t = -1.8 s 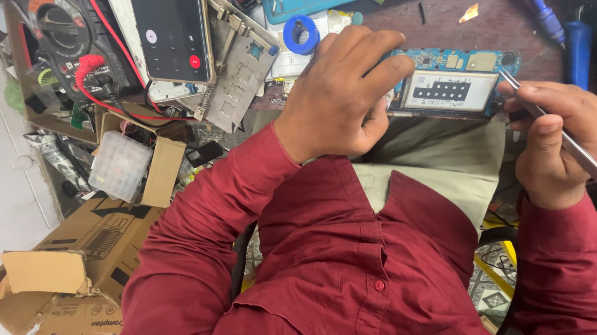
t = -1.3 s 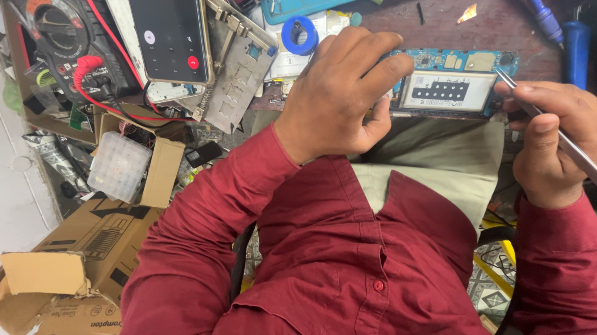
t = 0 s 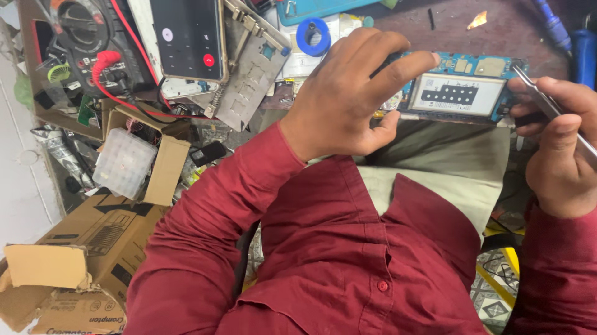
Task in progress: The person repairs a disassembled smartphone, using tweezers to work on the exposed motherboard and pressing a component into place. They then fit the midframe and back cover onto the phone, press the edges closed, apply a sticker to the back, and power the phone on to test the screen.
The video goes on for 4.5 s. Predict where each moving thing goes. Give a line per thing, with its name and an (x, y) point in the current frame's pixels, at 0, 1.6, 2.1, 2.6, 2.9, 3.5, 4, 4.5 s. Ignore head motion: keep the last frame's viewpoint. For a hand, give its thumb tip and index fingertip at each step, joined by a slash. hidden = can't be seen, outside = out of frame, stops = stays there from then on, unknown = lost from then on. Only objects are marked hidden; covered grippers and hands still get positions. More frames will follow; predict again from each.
metal tweezers: (562, 115) hidden (544, 174) outside outside outside outside (596, 152)
left hand: (388, 111)/(430, 56) (245, 183)/(197, 145) (357, 217)/(353, 184) (417, 158)/(449, 99) (443, 149)/(480, 86) (415, 113)/(472, 56) (384, 95)/(444, 36) (371, 77)/(425, 27)
right hand: (563, 125)/(546, 91) (523, 114)/(494, 100) (529, 154)/(522, 109) outside/(588, 104) outside outside (582, 138)/(563, 110) (572, 142)/(560, 107)

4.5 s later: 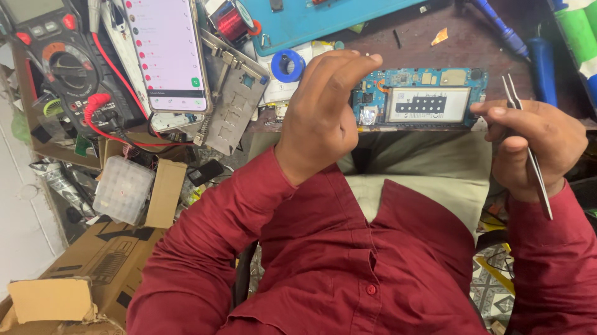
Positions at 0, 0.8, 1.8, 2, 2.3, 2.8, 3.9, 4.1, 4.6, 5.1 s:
gold phone back cover: hidden hidden hidden hidden hidden hidden outside outside (427, 128) (415, 154)
left hand: (338, 98)/(369, 59) (346, 101)/(377, 70) (355, 123)/(383, 117) (360, 124)/(386, 115) (356, 131)/(381, 120) (333, 155)/(346, 140) (352, 188)/(353, 159) (352, 191)/(350, 168) (341, 199)/(352, 146) (402, 241)/(420, 158)
right hand: (506, 140)/(497, 111) (497, 140)/(488, 111) (494, 138)/(486, 108) (494, 137)/(485, 109) (493, 131)/(491, 117) (516, 127)/(537, 100) (321, 2)/outside (368, 63)/(345, 44) (476, 249)/(475, 259) (467, 247)/(451, 261)

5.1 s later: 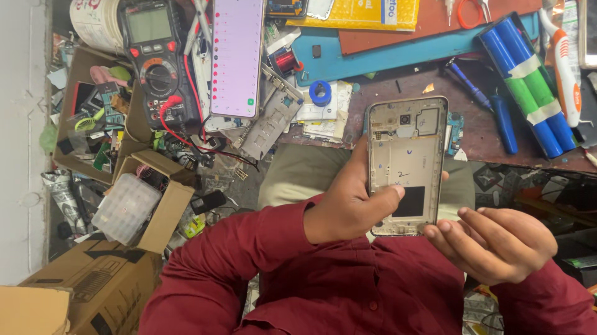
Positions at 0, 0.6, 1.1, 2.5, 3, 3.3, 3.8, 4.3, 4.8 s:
opened phone body with blue motherboard and battery: (452, 134) (452, 134) (401, 122) (400, 130) (406, 130) (405, 130) (403, 131) (395, 132) (391, 132)
gold phone back cover: (406, 166) (285, 123) (285, 122) (289, 118) (291, 118) (290, 117) (286, 119) stops
left hand: (393, 189)/(406, 127) (291, 148)/(270, 97) (291, 144)/(270, 97) (294, 141)/(275, 99) (298, 141)/(279, 103) (296, 142)/(277, 104) (293, 142)/(275, 105) stops
right hand: (443, 217)/(430, 223) (412, 154)/(423, 126) (410, 151)/(417, 138) (433, 139)/(425, 136) (433, 147)/(425, 146) (433, 149)/(424, 146) (430, 152)/(425, 146) (424, 148)/(418, 150) (429, 147)/(418, 143)

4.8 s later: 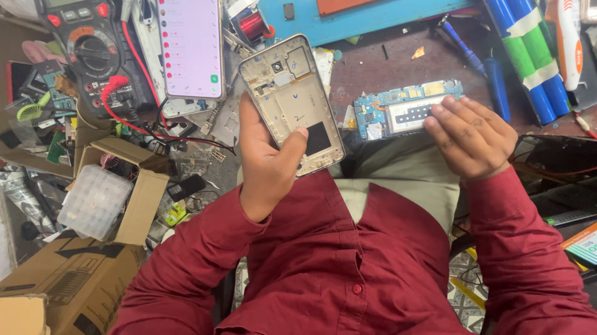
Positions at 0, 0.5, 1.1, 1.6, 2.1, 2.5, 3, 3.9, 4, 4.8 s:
opened phone body with blue motherboard and battery: (409, 110) (451, 97) (384, 130) (382, 131) (379, 131) (375, 137) (366, 139) (381, 172) (386, 184) (385, 171)
gold phone back cover: (291, 107) (304, 104) (356, 89) (358, 88) (358, 88) (356, 95) (350, 99) (384, 134) (393, 152) (393, 151)
left hand: (298, 130)/(278, 85) (314, 133)/(286, 78) (362, 176)/(339, 104) (367, 177)/(341, 101) (369, 178)/(343, 101) (366, 158)/(352, 106) (358, 146)/(346, 110) (370, 176)/(368, 141) (376, 186)/(376, 151) (373, 163)/(383, 138)
right hand: (440, 122)/(429, 119) (479, 108)/(484, 102) (410, 156)/(404, 138) (404, 158)/(402, 141) (401, 158)/(400, 141) (397, 160)/(404, 136) (390, 160)/(403, 142) (404, 161)/(412, 134) (401, 163)/(400, 142) (396, 163)/(400, 147)

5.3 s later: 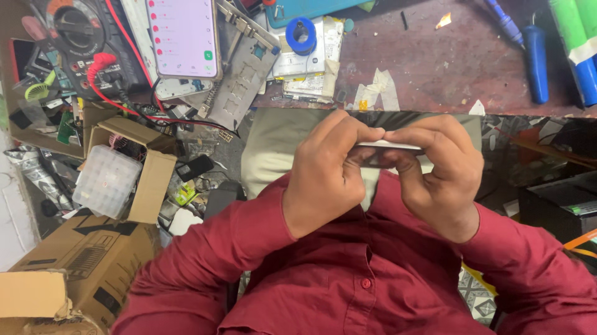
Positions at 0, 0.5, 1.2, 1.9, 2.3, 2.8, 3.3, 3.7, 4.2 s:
opened phone body with blue motherboard and battery: (384, 158) (356, 139) (367, 145) (397, 156) (377, 154) (382, 146) (386, 134) hidden hidden
gold phone back cover: (388, 145) (361, 122) (368, 136) (397, 141) (376, 142) (378, 134) (370, 124) (379, 138) (389, 139)
left hand: (348, 151)/(374, 131) (311, 135)/(329, 115) (340, 140)/(363, 125) (385, 160)/(386, 127) (363, 148)/(371, 132) (361, 159)/(358, 132) (363, 169)/(375, 94) (397, 190)/(373, 96) (402, 179)/(385, 100)
right hand: (392, 145)/(394, 132) (370, 126)/(385, 98) (384, 132)/(372, 121) (409, 149)/(421, 115) (384, 151)/(389, 122) (381, 152)/(389, 118) (385, 134)/(409, 84) (413, 179)/(421, 113) (415, 171)/(428, 113)

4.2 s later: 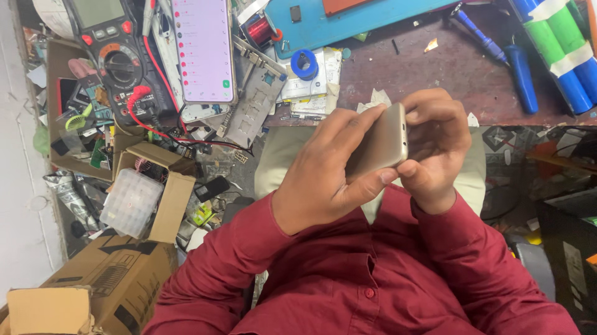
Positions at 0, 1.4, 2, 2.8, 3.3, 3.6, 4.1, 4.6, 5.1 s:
opened phone body with blue motherboard and battery: hidden (416, 130) (393, 138) (290, 185) (316, 205) stops
gold phone back cover: (380, 144) (372, 110) (354, 100) (361, 148) (280, 124) (267, 131) (264, 140) (252, 139) (251, 140)
left hand: (391, 178)/(374, 110) (396, 150)/(354, 73) (366, 133)/(342, 72) (387, 165)/(342, 115) (306, 149)/(263, 97) (294, 154)/(245, 105) (287, 154)/(247, 114) (278, 148)/(237, 117) (276, 148)/(240, 119)
right hand: (403, 171)/(416, 121) (462, 146)/(453, 100) (461, 141)/(446, 85) (342, 152)/(329, 132) (312, 188)/(313, 175) (288, 187)/(291, 169) (259, 179)/(245, 146) (291, 175)/(297, 171) (299, 173)/(310, 175)

